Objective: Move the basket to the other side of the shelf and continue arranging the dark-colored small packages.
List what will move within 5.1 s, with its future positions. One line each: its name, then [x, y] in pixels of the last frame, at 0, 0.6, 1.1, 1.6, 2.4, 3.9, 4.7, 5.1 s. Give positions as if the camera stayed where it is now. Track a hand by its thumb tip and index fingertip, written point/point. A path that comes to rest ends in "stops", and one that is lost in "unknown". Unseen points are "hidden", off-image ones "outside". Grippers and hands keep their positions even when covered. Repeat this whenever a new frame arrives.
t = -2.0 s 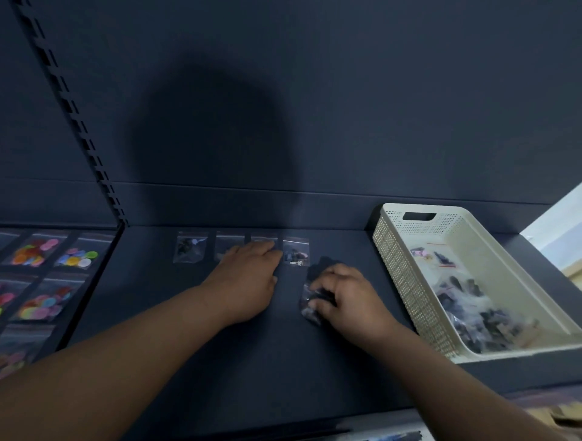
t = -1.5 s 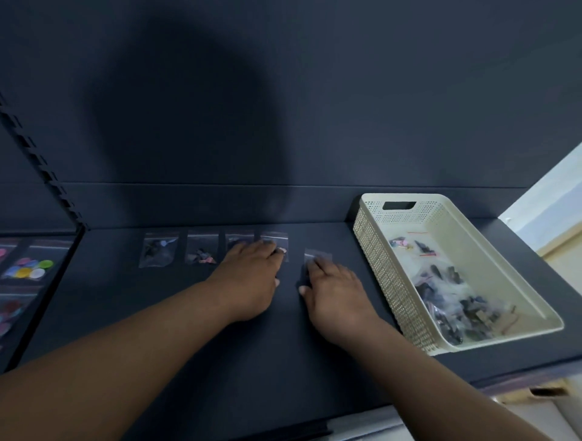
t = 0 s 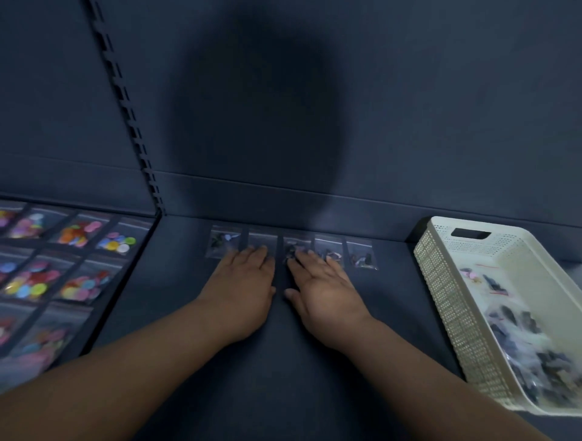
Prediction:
small clear bag of dark and lilac pieces: hidden hidden hidden hidden [545, 261] [398, 266] [396, 262] [396, 260]
small clear bag of black pieces: hidden hidden hidden hidden hidden [451, 258] [398, 257] [310, 279]
small clear bag of dark metallic pieces: hidden hidden hidden hidden hidden [449, 270] [404, 272] [328, 299]
left hand: [278, 280]/[275, 245] [309, 258]/[307, 215] [488, 306]/[474, 260] [541, 321]/[514, 278] [552, 281]/[518, 237] [429, 320]/[417, 269] [400, 241]/[407, 255] [304, 260]/[302, 265]
right hand: [285, 286]/[288, 250] [315, 266]/[311, 231] [493, 299]/[496, 262] [542, 315]/[540, 315] [577, 274]/[572, 270] [463, 245]/[459, 238] [404, 253]/[408, 238] [314, 287]/[314, 265]

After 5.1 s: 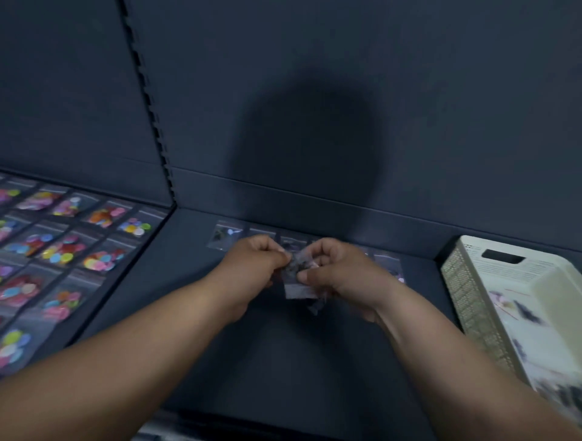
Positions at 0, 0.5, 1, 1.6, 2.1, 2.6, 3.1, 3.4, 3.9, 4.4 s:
small clear bag of black pieces: [298, 275] [236, 290] [231, 284] [225, 276] [219, 269] stops
small clear bag of dark metallic pieces: [314, 296] [274, 305] [275, 296] [264, 279] [253, 276] stops
left hand: [290, 255]/[286, 257] [209, 276]/[216, 260] [212, 296]/[230, 285] [210, 303]/[225, 263] [220, 302]/[228, 259] [222, 294]/[231, 252] [328, 268]/[332, 218] [476, 309]/[476, 249] [549, 357]/[518, 279] [559, 331]/[529, 272]
right hand: [297, 280]/[300, 260] [256, 292]/[255, 273] [278, 278]/[268, 251] [243, 308]/[247, 274] [219, 331]/[240, 273] [221, 320]/[238, 269] [346, 274]/[353, 242] [507, 302]/[509, 268] [501, 309]/[503, 276] [533, 293]/[544, 295]

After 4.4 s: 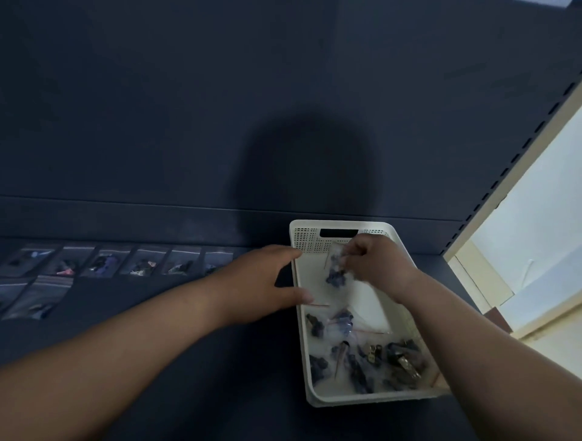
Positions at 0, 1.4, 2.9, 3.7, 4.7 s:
small clear bag of dark, pink and white pieces: hidden [114, 273] [88, 304] [71, 300] [75, 299]
small clear bag of dark pieces: hidden [72, 278] outside outside [121, 311]
small clear bag of dark pieces: hidden [46, 298] outside outside [37, 284]
left hand: [314, 295]/[307, 243] [50, 298]/[41, 296] outside outside [34, 285]/[32, 274]
right hand: [341, 263]/[346, 262] [98, 270]/[92, 259] [44, 345]/[62, 305] outside/[45, 300] [123, 315]/[125, 306]

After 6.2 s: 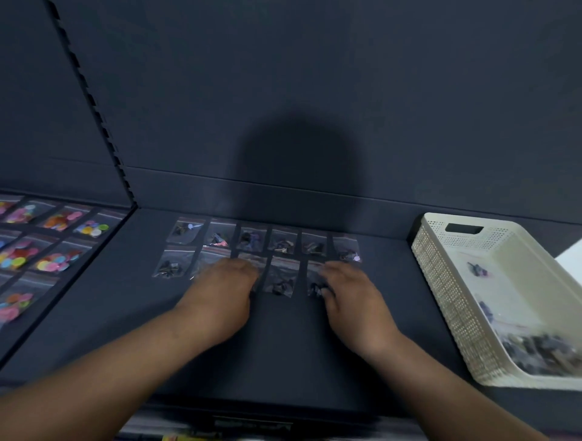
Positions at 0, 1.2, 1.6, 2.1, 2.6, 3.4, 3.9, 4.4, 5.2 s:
small clear bag of dark and pink pieces: [476, 269] [476, 269] [481, 268] [488, 266] [494, 265] [435, 251] [394, 257] [288, 258] [319, 294]
small clear bag of dark and silver pieces: hidden hidden hidden hidden hidden [459, 277] [491, 231] [366, 273] [350, 289]
left hand: [240, 284]/[259, 274] [294, 301]/[300, 263] [365, 268]/[368, 226] [470, 278]/[458, 242] [479, 275]/[463, 240] [429, 245]/[431, 241] [382, 238]/[390, 243] [282, 245]/[286, 243] [315, 284]/[317, 292]
right hand: [325, 289]/[318, 269] [306, 292]/[301, 265] [409, 242]/[407, 215] [472, 313]/[457, 254] [486, 267]/[491, 259] [454, 293]/[448, 287] [467, 235]/[488, 225] [351, 278]/[351, 263] [344, 309]/[338, 279]

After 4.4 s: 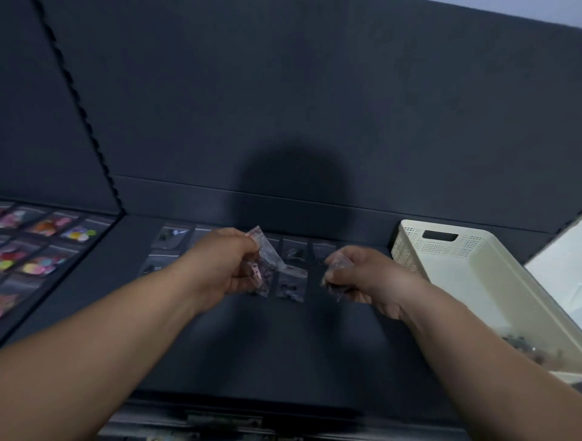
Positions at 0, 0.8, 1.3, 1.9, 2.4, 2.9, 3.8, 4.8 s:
small clear bag of dark and pink pieces: [262, 260] [293, 294] [301, 306] [302, 302] [275, 276] [260, 266] [218, 256] [113, 316]
small clear bag of dark and silver pieces: [337, 275] [325, 292] [323, 289] stops
left hand: [257, 248]/[260, 246] [289, 285]/[291, 293] [296, 298]/[300, 306] [297, 298]/[300, 304] [276, 272]/[275, 280] [261, 264]/[262, 271] [222, 277]/[223, 262] [106, 329]/[142, 321]
right hand: [324, 280]/[324, 266] [318, 311]/[315, 282] [324, 317]/[321, 277] [324, 311]/[314, 277] [319, 269]/[321, 252] [313, 270]/[315, 254] [221, 272]/[231, 269] [149, 334]/[138, 305]

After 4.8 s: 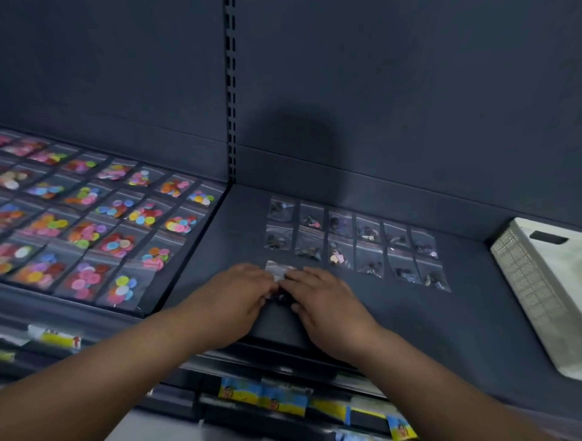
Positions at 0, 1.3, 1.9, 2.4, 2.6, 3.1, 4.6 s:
small clear bag of dark and pink pieces: [278, 280] hidden [267, 270] stops
small clear bag of dark blue pieces: hidden hidden hidden [561, 318] [571, 304] outside [276, 234]
left hand: [268, 291]/[284, 287] [327, 264]/[336, 224] [572, 293]/[565, 244] outside outside/[581, 262] outside [288, 226]/[288, 212]
right hand: [292, 300]/[276, 272] [345, 276]/[343, 245] outside [570, 335]/[550, 294] [565, 319]/outside outside [323, 280]/[329, 273]

